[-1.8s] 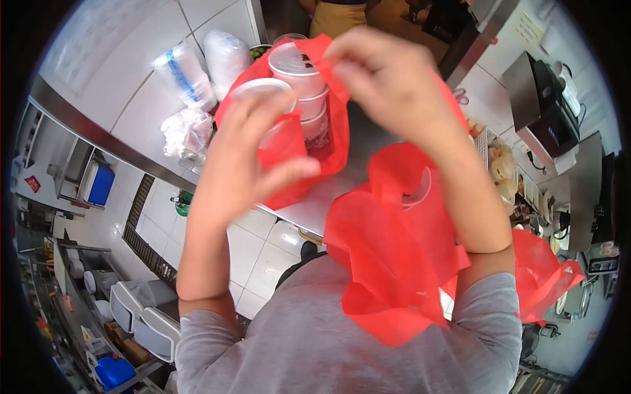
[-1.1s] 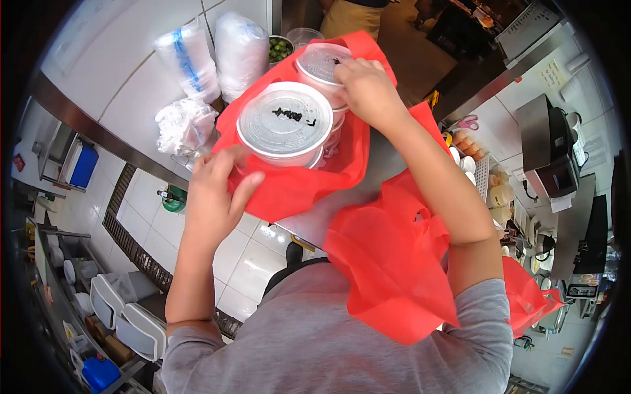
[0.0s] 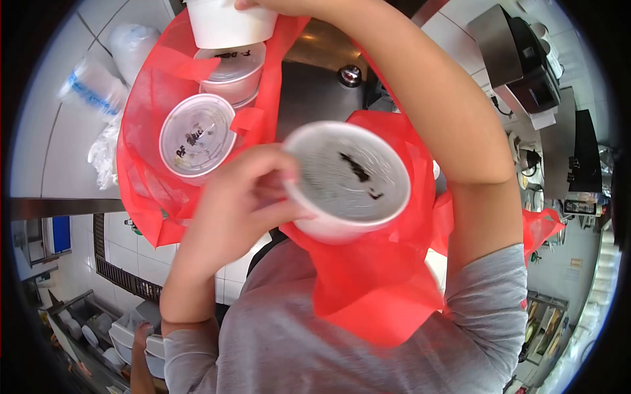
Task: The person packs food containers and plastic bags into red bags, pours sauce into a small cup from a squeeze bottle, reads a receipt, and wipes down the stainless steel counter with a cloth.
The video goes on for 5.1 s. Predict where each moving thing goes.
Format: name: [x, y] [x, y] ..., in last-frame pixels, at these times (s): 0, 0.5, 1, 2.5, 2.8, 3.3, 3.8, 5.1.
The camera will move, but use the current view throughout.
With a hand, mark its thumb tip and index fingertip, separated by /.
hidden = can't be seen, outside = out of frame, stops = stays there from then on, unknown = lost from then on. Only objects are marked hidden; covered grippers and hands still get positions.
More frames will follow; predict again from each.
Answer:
white lidded food container: [345, 181] [370, 126] [368, 137] stops
white lidded food container: [232, 21] [216, 35] [214, 5] [228, 65] stops
white lidded food container: [233, 72] [233, 72] [226, 68] [113, 126] [292, 118] [571, 145] [458, 179] [519, 220]
red tote bag: [375, 261] [375, 261] [375, 261] [375, 261] [375, 261] [392, 188] [393, 250] [481, 272]
left hand: [306, 207]/[288, 179] [345, 169]/[355, 142] [202, 67]/[194, 63] [62, 158]/[72, 166] [160, 105]/[182, 121] [448, 217]/[451, 211] [388, 209]/[391, 184] [520, 153]/[519, 145]
right hand: [249, 0]/outside [232, 22]/[228, 7] outside [203, 60]/[206, 46] [394, 51]/[345, 51] [603, 194]/[590, 150] [515, 176]/[481, 148] [529, 243]/[515, 207]

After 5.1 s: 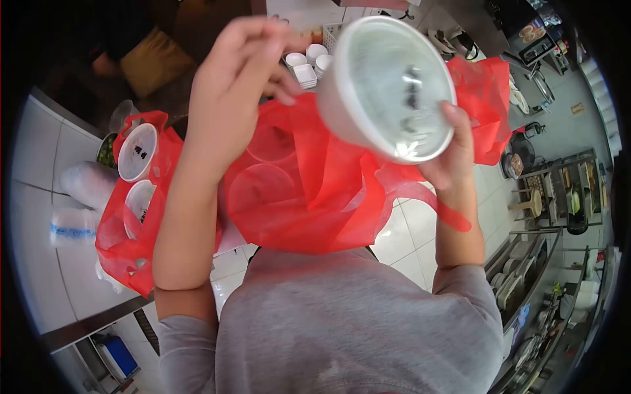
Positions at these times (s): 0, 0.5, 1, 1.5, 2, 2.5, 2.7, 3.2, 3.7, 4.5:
white lidded food container: [238, 135] [238, 135] [238, 135] [238, 135] [238, 135] [238, 135] [238, 135] [370, 150] [331, 101] [279, 201]
white lidded food container: [386, 89] [463, 91] [289, 66] [325, 108] [290, 137] [253, 133] [262, 125] [264, 137] hidden hidden
red tote bag: [301, 182] [298, 187] [291, 170] [294, 168] [275, 180] [266, 162] [269, 133] [273, 162] [237, 177] [218, 220]
left hand: [276, 42]/[285, 35] [302, 138]/[328, 130] [269, 47]/[267, 34] [312, 137]/[297, 122] [207, 115]/[226, 102] [196, 120]/[212, 106] [278, 157]/[273, 130] [290, 224]/[291, 215] [304, 204]/[300, 198] [284, 314]/[295, 303]
right hand: [449, 103]/[407, 82] [528, 127]/[481, 80] [389, 70]/[339, 48] [381, 109]/[352, 93] [320, 120]/[300, 120] [297, 90]/[303, 64] [338, 9]/[352, 0] [383, 160]/[376, 158] [363, 120]/[326, 97] [267, 177]/[251, 169]

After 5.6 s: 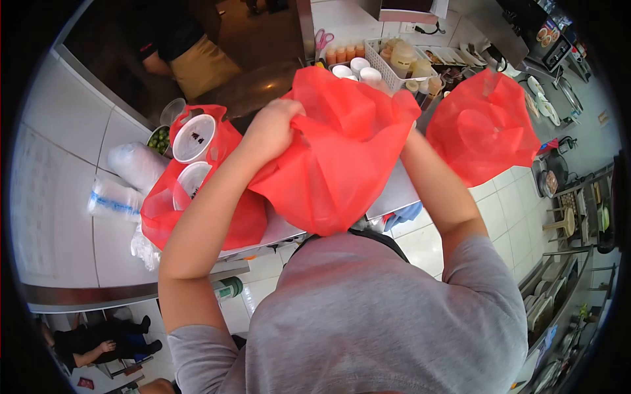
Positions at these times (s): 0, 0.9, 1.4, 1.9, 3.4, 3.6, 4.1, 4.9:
red tote bag: [335, 148] [265, 107] [258, 96] [231, 110] stops
red tote bag: [483, 126] [483, 126] [481, 127] [479, 135] [283, 146] [279, 142] [245, 178] [245, 178]
left hand: [299, 123]/[300, 116] [194, 34]/[204, 33] [196, 27]/[200, 21] [460, 91]/[472, 73] [315, 224]/[290, 210] [306, 219]/[283, 194] [209, 276]/[206, 268] [165, 266]/[155, 253]
right hand: [362, 73]/[351, 75] [325, 157]/[330, 143] [510, 93]/[505, 75] [494, 131]/[502, 128] [226, 29]/[232, 34] outside [197, 308]/[189, 296] [147, 257]/[143, 240]

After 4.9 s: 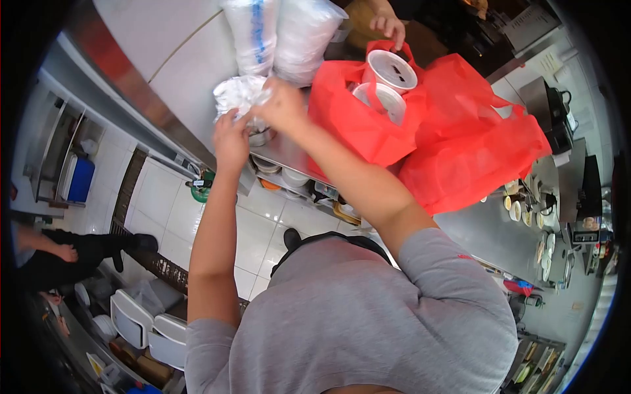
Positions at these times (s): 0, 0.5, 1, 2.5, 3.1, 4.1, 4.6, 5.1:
bunch of plastic-wrapped cutlery and napkin packets: [242, 106] [249, 174] [258, 149] [261, 158] [249, 151] [252, 145] [263, 157] [311, 157]
left hand: [245, 133]/[250, 111] [260, 172]/[256, 163] [267, 152]/[262, 143] [259, 160]/[261, 147] [250, 159]/[244, 147] [232, 140]/[246, 136] [253, 161]/[250, 150] [281, 146]/[277, 137]
right hand: [255, 107]/[267, 88] [265, 116]/[266, 97] [255, 123]/[248, 108] [235, 120]/[235, 118] [250, 112]/[240, 109] [258, 121]/[252, 110] [260, 187]/[261, 166] [307, 169]/[309, 155]

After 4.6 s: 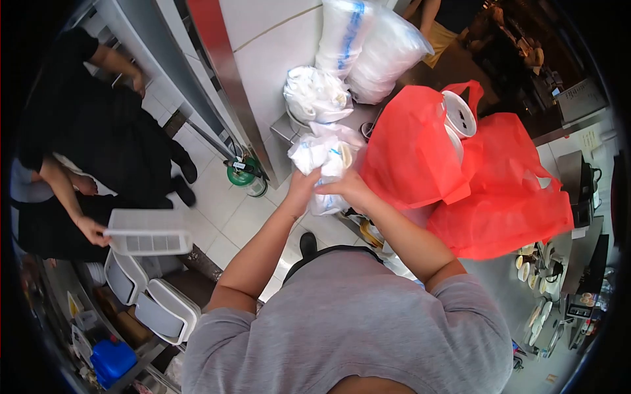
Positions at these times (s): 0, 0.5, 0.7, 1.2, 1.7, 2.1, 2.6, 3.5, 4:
bunch of plastic-wrapped cutlery and napkin packets: [325, 163] [367, 175] [380, 176] [450, 234] [481, 248] [488, 259] [489, 288] [537, 229] outside
clear plastic bag: hidden hidden hidden hidden hidden [408, 35] [404, 24] [415, 10] outside
left hand: [317, 164]/[314, 152] [340, 156]/[337, 146] [345, 191]/[349, 179] [424, 29]/[421, 26] [438, 31]/[436, 21] [429, 22]/[421, 19] outside [388, 40]/[387, 39] [384, 58]/[380, 61]
right hand: [317, 191]/[319, 170] [362, 185]/[366, 173] [379, 185]/[373, 168] [431, 260]/[453, 226] [457, 269]/[480, 244] [469, 278]/[489, 256] [471, 304]/[490, 287] [512, 249]/[535, 224] outside

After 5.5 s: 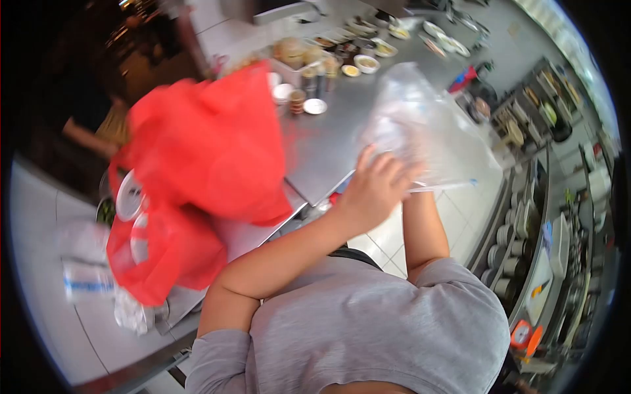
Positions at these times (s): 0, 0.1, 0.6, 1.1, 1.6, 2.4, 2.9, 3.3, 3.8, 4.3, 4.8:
bunch of plastic-wrapped cutlery and napkin packets: [396, 128] [400, 133] [476, 146] [449, 172] [456, 151] [435, 141] [419, 154] [433, 110] [418, 143] [377, 162] [338, 119]
clear plastic bag: [432, 128] [426, 136] [427, 142] [436, 145] [453, 150] [437, 130] [429, 145] [433, 102] [418, 138] [376, 160] [340, 117]
left hand: [402, 199]/[419, 168] [408, 166]/[408, 152] [425, 123]/[425, 125] [421, 124]/[426, 123] [449, 138]/[464, 128] [448, 131]/[451, 114] [424, 134]/[427, 125] [427, 107]/[409, 84] [406, 134]/[404, 126] [356, 154]/[361, 162] [318, 115]/[316, 119]
right hand: [400, 118]/[398, 111] [402, 125]/[400, 120] [474, 155]/[468, 140] [457, 181]/[456, 172] [449, 154]/[453, 148] [416, 129]/[418, 124] [418, 167]/[417, 168] [434, 114]/[439, 90] [447, 133]/[442, 130] [364, 168]/[364, 176] [337, 123]/[342, 137]

